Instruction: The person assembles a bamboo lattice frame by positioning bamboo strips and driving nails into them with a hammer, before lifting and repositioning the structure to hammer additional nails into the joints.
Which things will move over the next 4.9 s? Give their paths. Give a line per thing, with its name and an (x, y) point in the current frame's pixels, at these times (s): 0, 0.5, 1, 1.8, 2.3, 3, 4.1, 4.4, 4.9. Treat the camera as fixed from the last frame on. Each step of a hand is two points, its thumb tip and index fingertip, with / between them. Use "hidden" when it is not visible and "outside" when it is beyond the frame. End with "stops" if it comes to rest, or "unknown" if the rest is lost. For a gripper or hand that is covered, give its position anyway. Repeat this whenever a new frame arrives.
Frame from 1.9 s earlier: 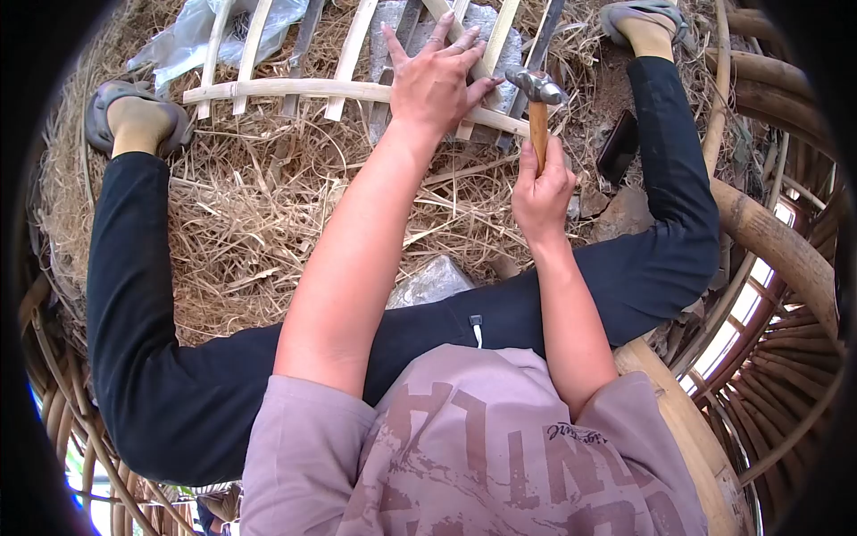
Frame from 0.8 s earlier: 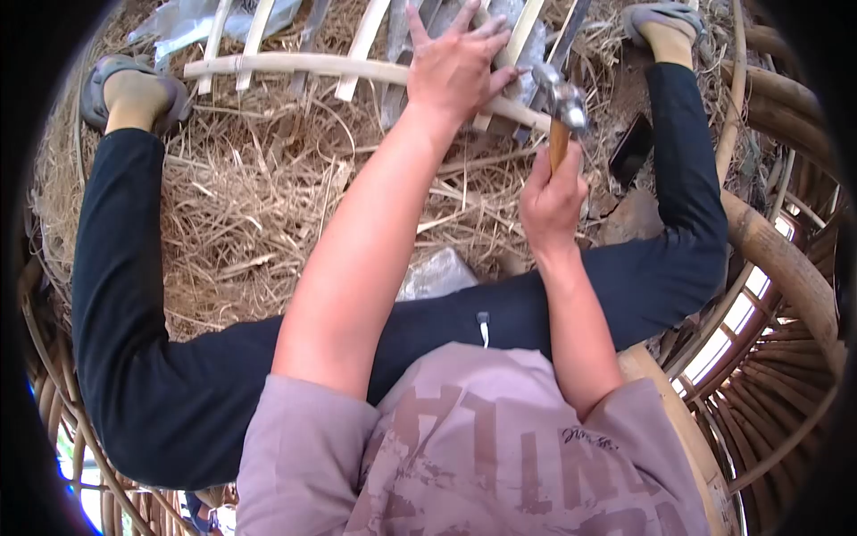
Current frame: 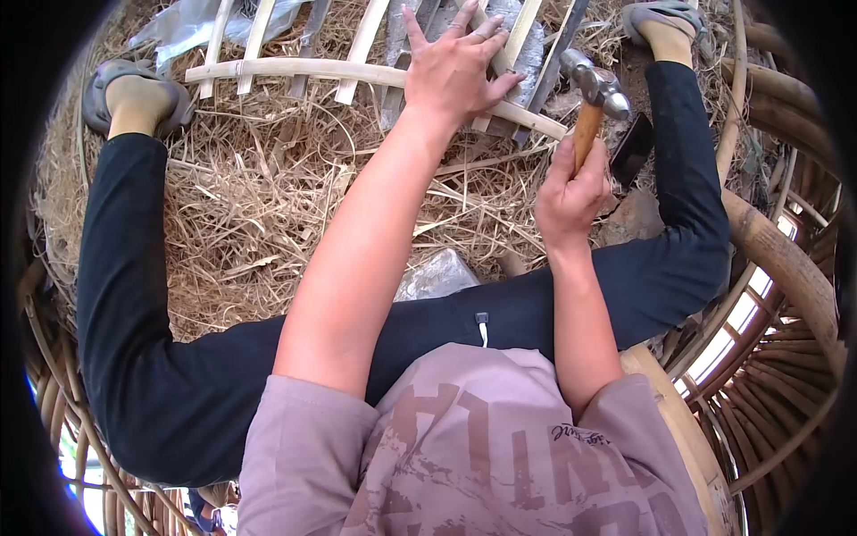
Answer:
ball-peen hammer with wooden handle: (585, 134) (536, 135) (587, 125) (579, 74) (578, 65) (626, 39) outside (550, 6) (541, 12)
bamboo lattice frame: (395, 20) (396, 23) (408, 4) outside outside outside (378, 74) (387, 72) (404, 65)
left hand: (513, 70)/(507, 30) (510, 72)/(505, 31) (517, 70)/(507, 32) (479, 23)/outside outside (242, 109)/(256, 131) (278, 225)/(293, 221) (272, 220)/(284, 216) (308, 166)/(259, 190)
right hand: (562, 137)/(566, 143) (535, 147)/(543, 144) (566, 126)/(567, 142) (544, 57)/(571, 60) (549, 59)/(572, 58) (605, 43)/(620, 41) (554, 7)/(552, 4) (553, 7)/(550, 5) outside

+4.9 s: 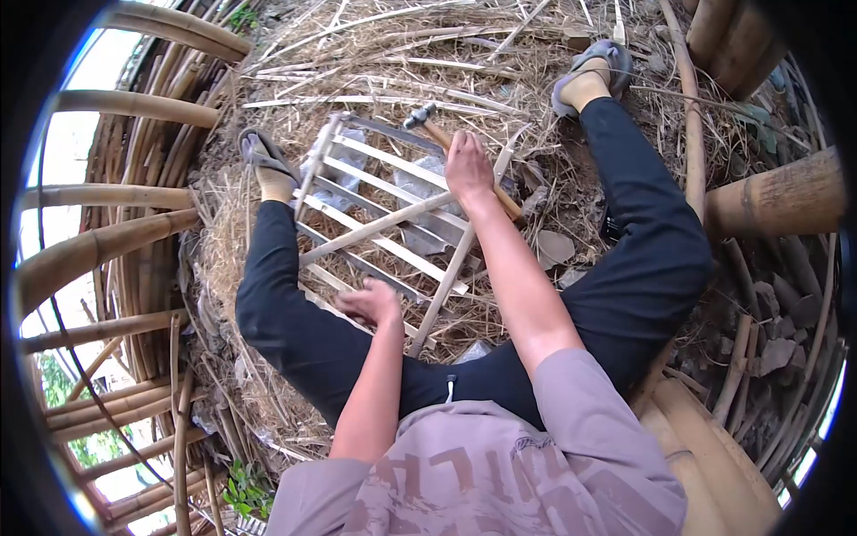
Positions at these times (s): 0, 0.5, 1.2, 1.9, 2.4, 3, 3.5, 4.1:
ball-peen hammer with wooden handle: (459, 153) (600, 144) (654, 198) (656, 207) (654, 209) (651, 211) (650, 212) hidden
left hand: (369, 280)/(344, 292) (480, 191)/(466, 154) (461, 197)/(457, 186) (462, 194)/(458, 188) (463, 194)/(458, 189) (464, 192)/(461, 186) (467, 190)/(452, 160) (474, 185)/(451, 146)
right hand: (448, 137)/(459, 139) (599, 109)/(588, 134) (676, 153)/(659, 170) (678, 160)/(661, 175) unknown

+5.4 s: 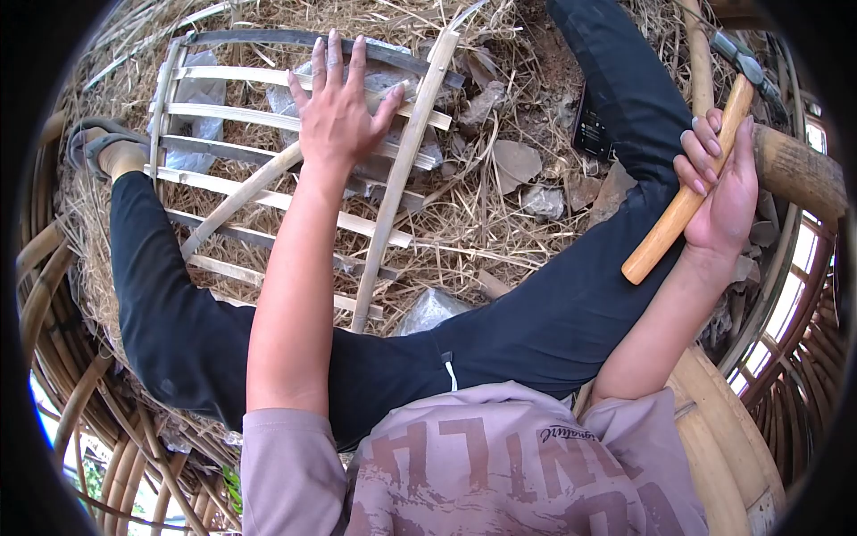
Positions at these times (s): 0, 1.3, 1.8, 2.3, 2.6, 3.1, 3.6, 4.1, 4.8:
ball-peen hammer with wooden handle: (704, 170) (630, 129) (452, 184) (453, 171) (447, 165) (438, 163) (427, 156) (428, 156) (429, 146)
bamboo lattice frame: (289, 161) (280, 163) (273, 169) (269, 172) stops
left hand: (402, 88)/(361, 35) (399, 101)/(352, 40) (407, 119)/(341, 41) (361, 81)/(330, 37) stops
right hand: (747, 118)/(719, 126) (639, 91)/(606, 99) (434, 155)/(432, 150) (434, 164)/(442, 136) (433, 166)/(440, 137) (429, 164)/(430, 141) (420, 173)/(433, 139) stops

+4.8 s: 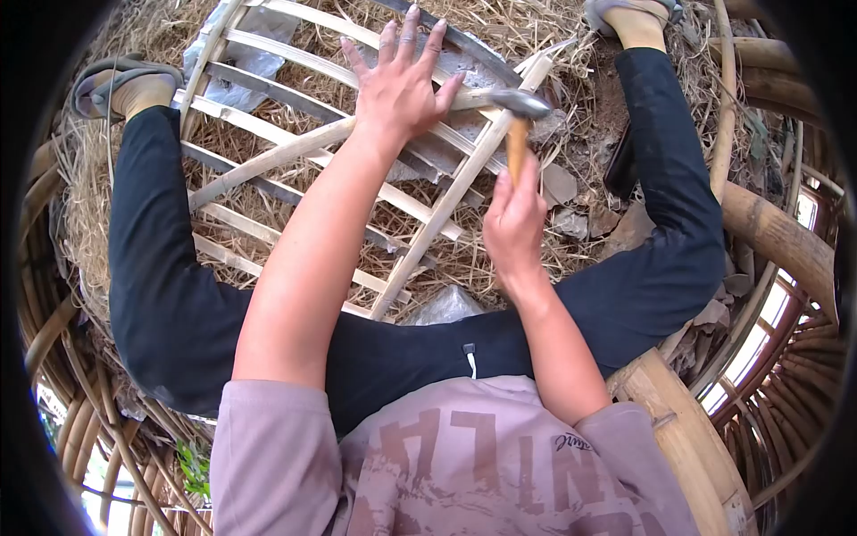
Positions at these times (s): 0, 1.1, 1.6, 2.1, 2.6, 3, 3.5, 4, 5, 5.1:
ball-peen hammer with wooden handle: (517, 154) (548, 177) (536, 170) (502, 190) (498, 188) (497, 188) (507, 169) (493, 160) (495, 155) (526, 163)
right hand: (503, 174)/(516, 146) (510, 177)/(525, 158) (518, 174)/(515, 165) (497, 174)/(489, 174) (491, 168)/(481, 164) (495, 170)/(486, 165) (484, 176)/(497, 157) (492, 173)/(496, 165) (490, 171)/(497, 164) (499, 172)/(507, 165)

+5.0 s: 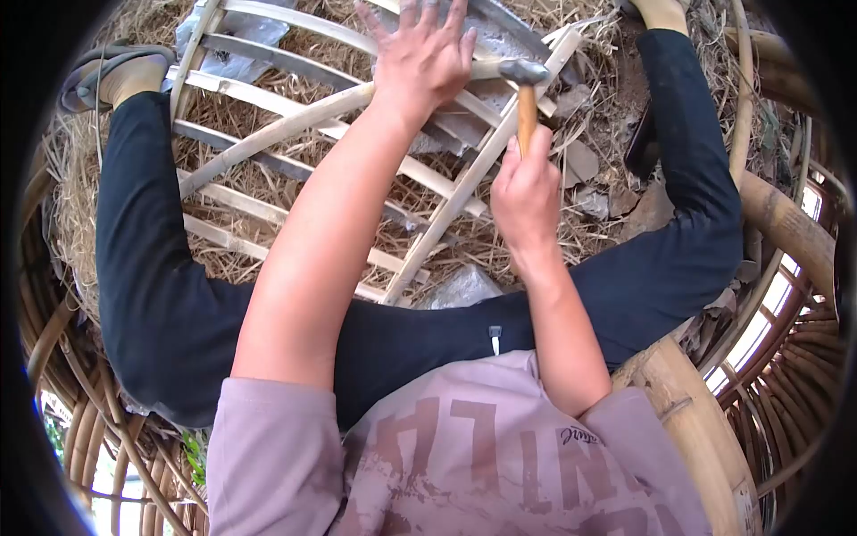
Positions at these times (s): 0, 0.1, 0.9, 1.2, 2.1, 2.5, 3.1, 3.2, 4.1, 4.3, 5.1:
ball-peen hammer with wooden handle: (528, 127) (564, 138) (560, 116) (565, 131) (609, 148) (615, 159) (623, 153) (624, 152) (620, 154) (621, 154) (636, 165)
bamboo lattice frame: (351, 100) (350, 99) (348, 101) (347, 100) (357, 100) (379, 92) (392, 82) (386, 85) (386, 85) (386, 85) (352, 84)
left hand: (474, 29)/outside (470, 32)/outside (467, 26)/outside (467, 27)/outside (480, 40)/(456, 5) (482, 83)/(481, 34) (473, 72)/(480, 35) (480, 72)/(484, 35) (473, 6)/outside (300, 1)/(241, 23) (240, 74)/(232, 85)
right hand: (523, 144)/(529, 138) (536, 146)/(543, 138) (535, 134)/(545, 124) (528, 140)/(540, 131) (596, 139)/(596, 145) (604, 145)/(603, 156) (616, 142)/(612, 151) (616, 138)/(611, 148) (606, 134)/(607, 140) (605, 134)/(607, 140) (623, 140)/(623, 146)

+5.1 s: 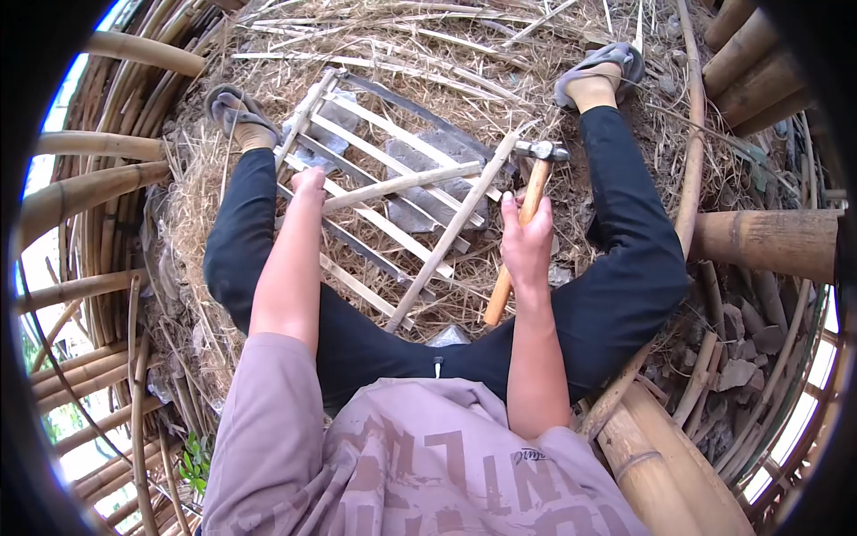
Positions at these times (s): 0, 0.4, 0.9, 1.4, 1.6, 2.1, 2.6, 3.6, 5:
ball-peen hammer with wooden handle: (528, 214) (553, 215) (547, 218) (542, 216) (564, 212) (580, 237) (652, 271) (541, 218) (530, 168)
bamboo lattice frame: (384, 188) (378, 185) (381, 178) (371, 168) (371, 159) (344, 154) (143, 80) (279, 124) (412, 139)
left hand: (318, 167)/(314, 173) (319, 164)/(317, 165) (361, 140)/(346, 141) (367, 116)/(350, 122) (364, 103)/(351, 111) (329, 70)/(330, 77) (139, 16)/(144, 23) (241, 64)/(252, 55) (367, 104)/(356, 87)
right hand: (506, 197)/(517, 204) (532, 194)/(539, 199) (529, 189)/(535, 196) (528, 185)/(531, 192) (554, 183)/(555, 190) (587, 196)/(584, 202) (687, 237)/(666, 232) (550, 187)/(539, 186) (509, 153)/(533, 149)

